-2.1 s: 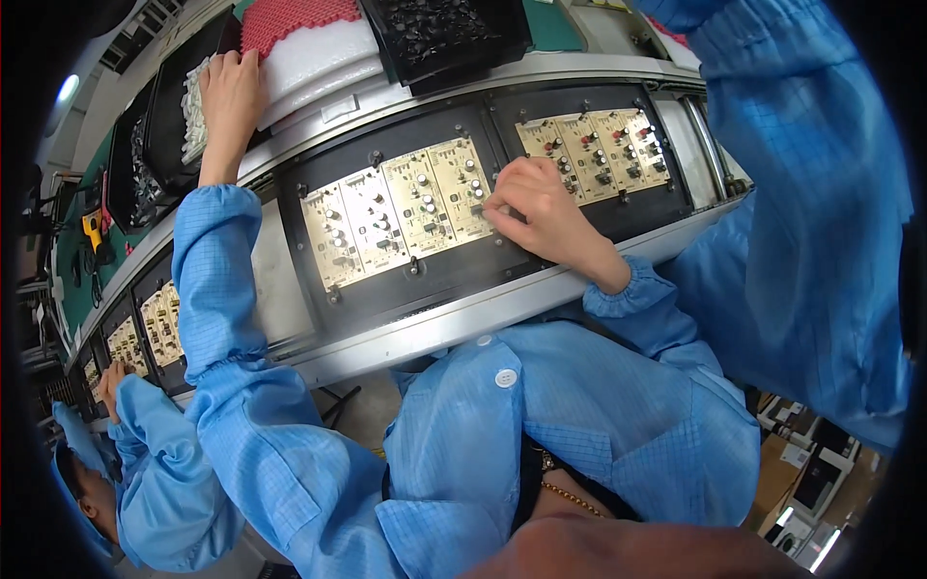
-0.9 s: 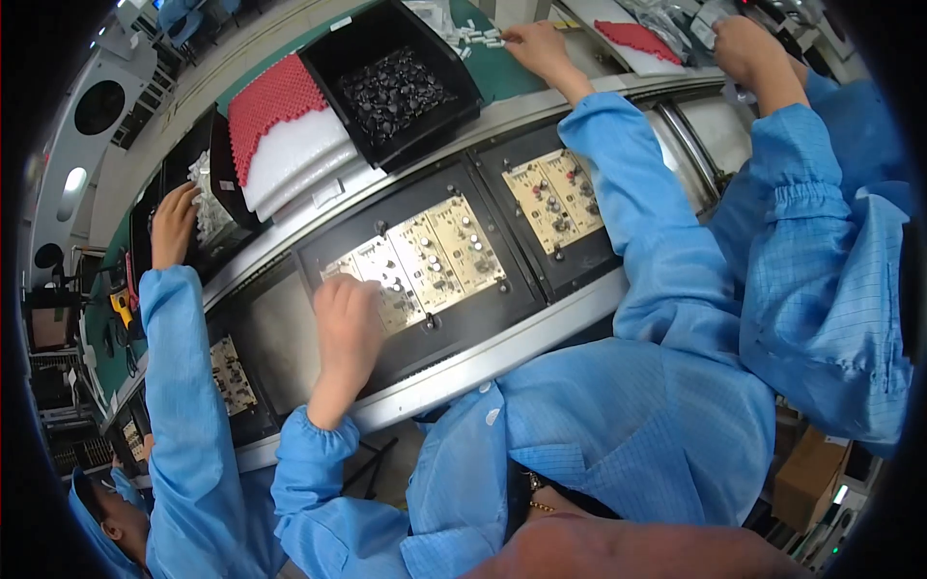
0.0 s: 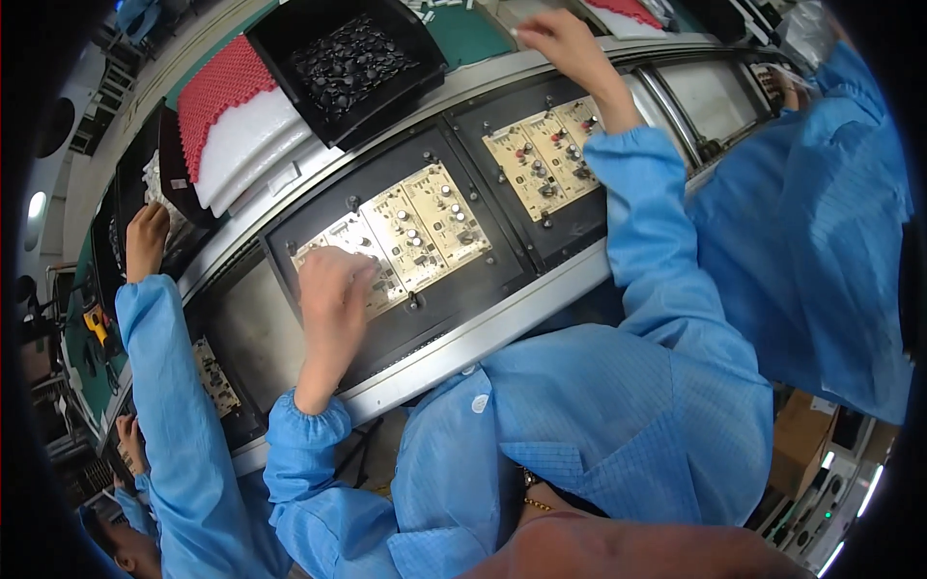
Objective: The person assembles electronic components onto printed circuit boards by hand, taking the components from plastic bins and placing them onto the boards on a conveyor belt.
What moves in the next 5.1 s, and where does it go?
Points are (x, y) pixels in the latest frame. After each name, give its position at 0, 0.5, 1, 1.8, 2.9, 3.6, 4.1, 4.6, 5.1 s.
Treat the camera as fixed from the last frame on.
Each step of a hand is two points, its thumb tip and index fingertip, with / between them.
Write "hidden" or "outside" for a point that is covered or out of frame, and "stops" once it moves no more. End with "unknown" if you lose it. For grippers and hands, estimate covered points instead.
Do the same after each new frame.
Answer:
small white connector: (514, 32) (566, 104) (575, 98) (571, 80) (556, 111) hidden hidden hidden hidden
small white connector: hidden hidden hidden hidden hidden hidden outside outside (359, 188)
left hand: (368, 275)/(366, 269) (483, 282)/(486, 270) (534, 265)/(538, 258) (544, 255)/(546, 252) (547, 274)/(547, 262) (496, 281)/(500, 268) (523, 306)/(519, 282) (475, 304)/(478, 288) (303, 251)/(301, 238)
right hand: (518, 35)/(521, 31) (575, 104)/(574, 99) (586, 104)/(580, 96) (577, 89)/(577, 82) (568, 113)/(559, 106) (543, 56)/(536, 46) outside (507, 6)/outside (374, 193)/(365, 182)

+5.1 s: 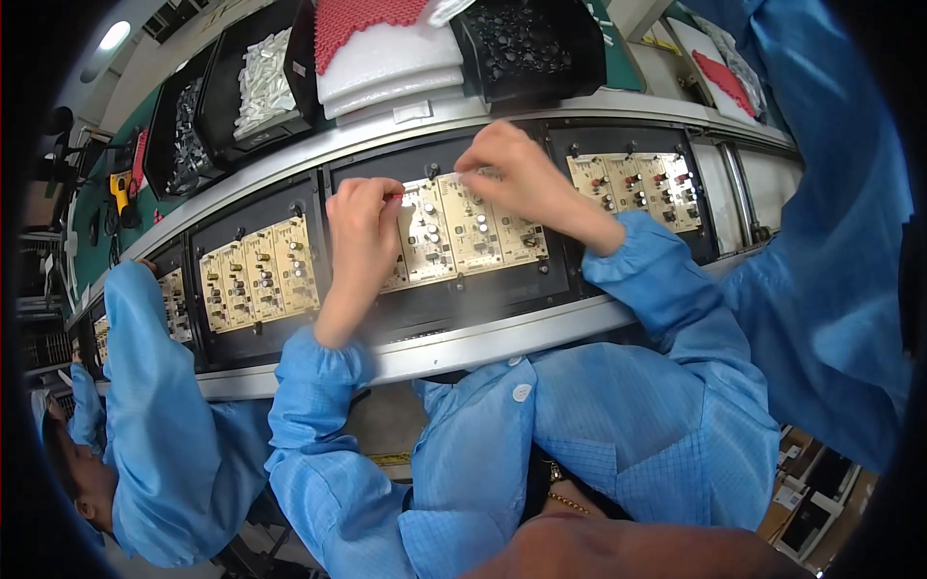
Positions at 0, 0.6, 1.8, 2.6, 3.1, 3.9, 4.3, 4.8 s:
small red connector: (398, 197) (370, 206) (501, 188) (552, 190) (555, 192) stops
black disc component: hidden hidden (473, 33) hidden hidden (537, 235) (523, 251) (523, 252)
left hand: (394, 204)/(397, 194) (379, 208)/(381, 198) (514, 192)/(517, 190) (523, 191)/(525, 187) (534, 192)/(535, 188) (303, 55)/(299, 52) (295, 63)/(296, 60) (288, 71)/(287, 67)
right hand: (468, 181)/(464, 170) (460, 177)/(458, 171) outside (583, 122)/(583, 100) (574, 151)/(568, 131) (545, 240)/(544, 226) (538, 261)/(540, 251) (533, 258)/(538, 250)

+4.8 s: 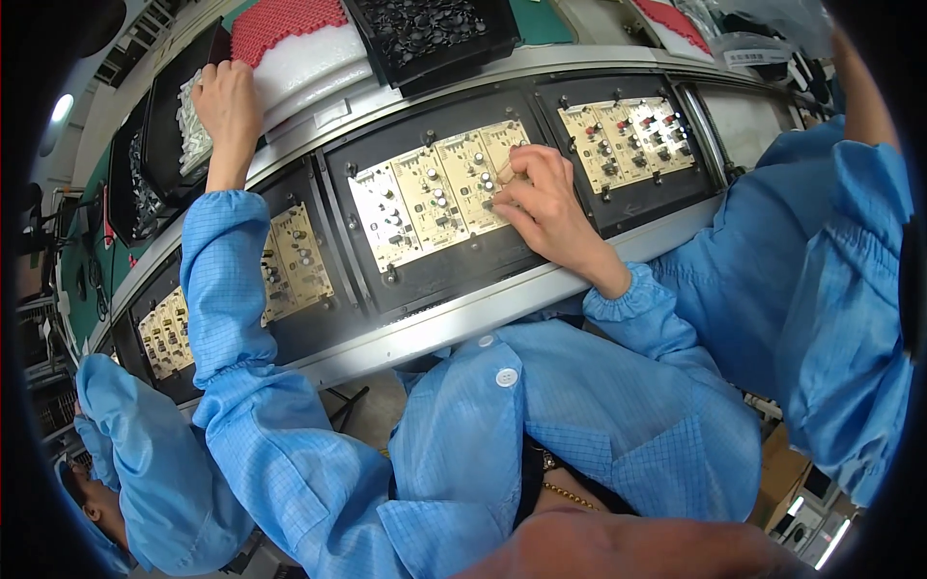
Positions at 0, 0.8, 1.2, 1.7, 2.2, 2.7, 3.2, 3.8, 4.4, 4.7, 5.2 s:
small red connector: (232, 62) (465, 161) (474, 159) (482, 155) (490, 155) stops
small red connector: hidden hidden hidden hidden hidden hidden (227, 89) (365, 180) (451, 162) (457, 159) (462, 160)
black disc component: hidden hidden (390, 33) (411, 35) (471, 99) (475, 209) (470, 209) (473, 203) (483, 202) stops
black disc component: hidden hidden hidden hidden hidden hidden hidden hidden hidden (381, 35) (413, 64)
left hand: (243, 80)/(242, 77) (452, 169)/(452, 163) (462, 162)/(463, 157) (467, 160)/(469, 154) (428, 148)/(447, 133) (239, 90)/(234, 91) (235, 102)/(238, 97) (360, 178)/(361, 171) (448, 164)/(448, 160) (453, 162)/(453, 157) (453, 169)/(460, 163)
right hand: (502, 211)/(504, 202) (417, 33)/(424, 20) (402, 38)/(399, 29) (417, 43)/(418, 28) (487, 114)/(487, 91) (482, 217)/(479, 206) (478, 216)/(478, 209) (482, 221)/(480, 214) (383, 42)/(389, 36) (389, 41)/(394, 39) (419, 71)/(420, 63)

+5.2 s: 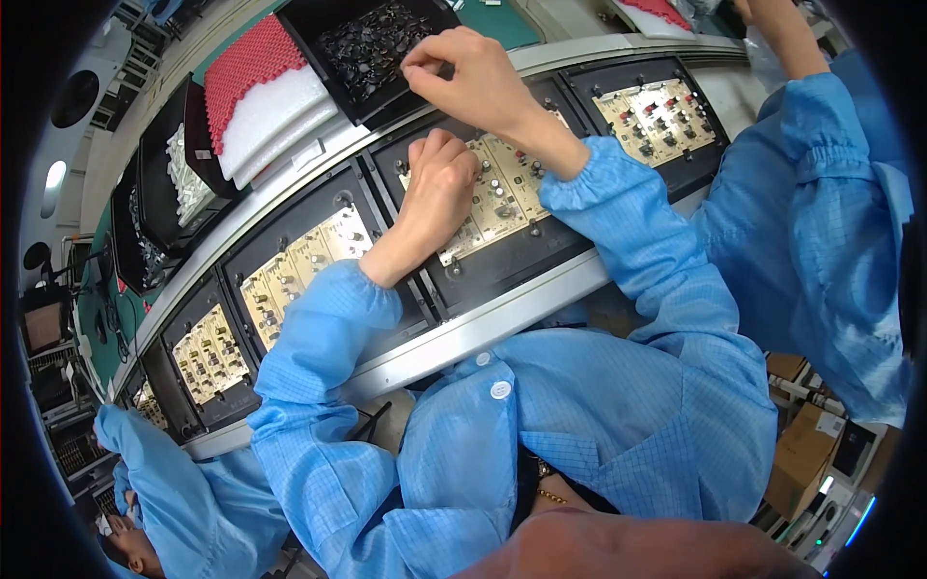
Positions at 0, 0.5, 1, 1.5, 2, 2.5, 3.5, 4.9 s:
small red connector: hidden hidden hidden hidden (287, 201) (380, 229) (449, 181) (468, 186)
black disc component: (404, 69) (458, 108) (478, 210) (466, 226) (465, 226) (467, 224) (467, 224) hidden
left hand: (466, 179)/(473, 171) (462, 194)/(478, 172) (228, 122)/(218, 119) (218, 134)/(212, 135) (301, 184)/(300, 175) (389, 222)/(389, 215) (451, 177)/(451, 168) (285, 86)/(278, 69)
right hand: (413, 76)/(413, 68) (470, 117)/(463, 103) (492, 215)/(489, 206) (478, 230)/(478, 223) (476, 231)/(479, 226) (473, 200)/(468, 178) (405, 83)/(392, 53) (421, 248)/(423, 239)

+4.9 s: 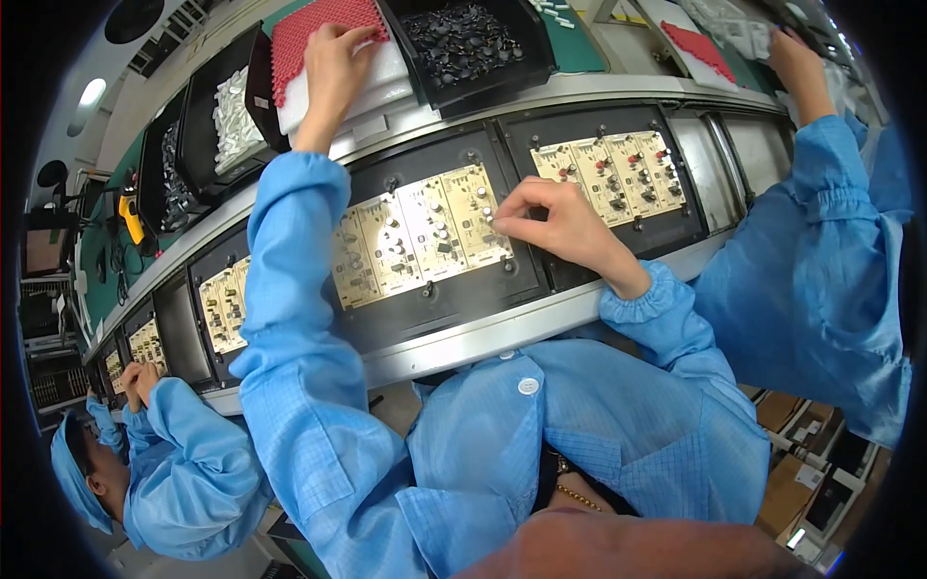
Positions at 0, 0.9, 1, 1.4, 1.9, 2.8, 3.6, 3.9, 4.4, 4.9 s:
small red connector: (375, 35) (394, 158) (396, 162) (410, 174) (436, 193) hidden hidden hidden hidden (528, 186)
left hand: (369, 46)/(367, 28) (387, 164)/(383, 153) (389, 170)/(386, 157) (402, 181)/(401, 170) (429, 201)/(430, 192) (469, 188)/(476, 176) (355, 122)/(354, 98) (300, 85)/(293, 69) (287, 65)/(281, 56) (269, 85)/(267, 80)
right hand: (501, 228)/(502, 220) (503, 237)/(511, 236) (502, 237)/(510, 236) (506, 241)/(512, 239) (476, 150)/(483, 140) (495, 164)/(494, 137) (518, 225)/(511, 201) (499, 253)/(491, 239) (494, 254)/(495, 248) (529, 239)/(528, 219)

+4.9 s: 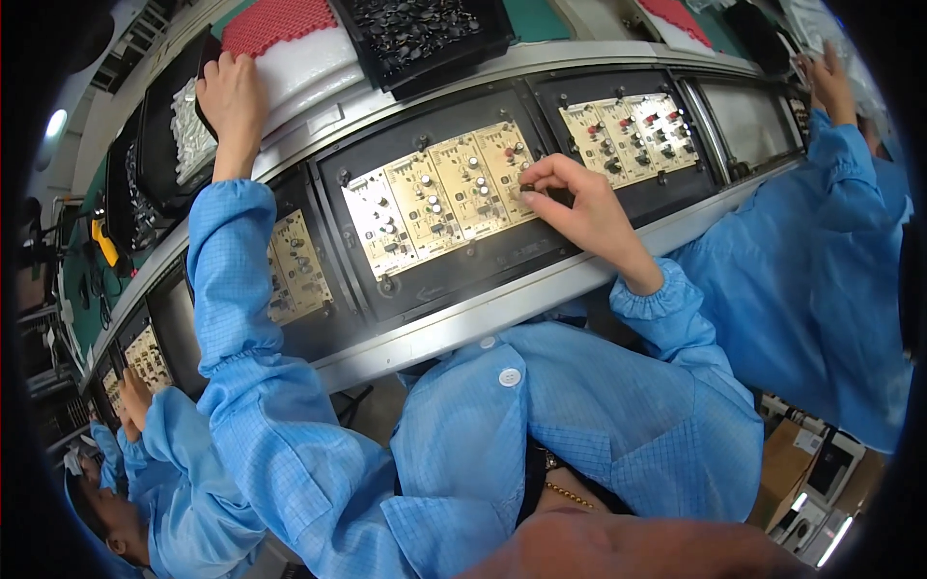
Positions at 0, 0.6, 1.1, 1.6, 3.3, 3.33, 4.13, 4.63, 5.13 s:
small red connector: (239, 55) (411, 157) (408, 159) (437, 167) (479, 161) (479, 160) hidden hidden (497, 159)
black disc component: (526, 188) (488, 209) (489, 210) (507, 202) (507, 202) (507, 202) (507, 202) (507, 202) hidden
black disc component: hidden hidden hidden hidden (516, 105) (517, 105) (509, 111) (493, 162) (478, 211)
left hand: (246, 75)/(244, 70) (403, 161)/(407, 152) (404, 169)/(405, 158) (432, 174)/(429, 162) (471, 164)/(472, 157) (472, 164)/(473, 157) (476, 167)/(480, 161) (345, 131)/(352, 106) (233, 99)/(230, 95)
right hand: (527, 199)/(523, 180) (502, 216)/(504, 209) (499, 217)/(501, 211) (395, 35)/(400, 28) (524, 115)/(520, 99) (524, 115)/(519, 99) (516, 121)/(513, 107) (513, 155)/(509, 140) (491, 219)/(488, 207)

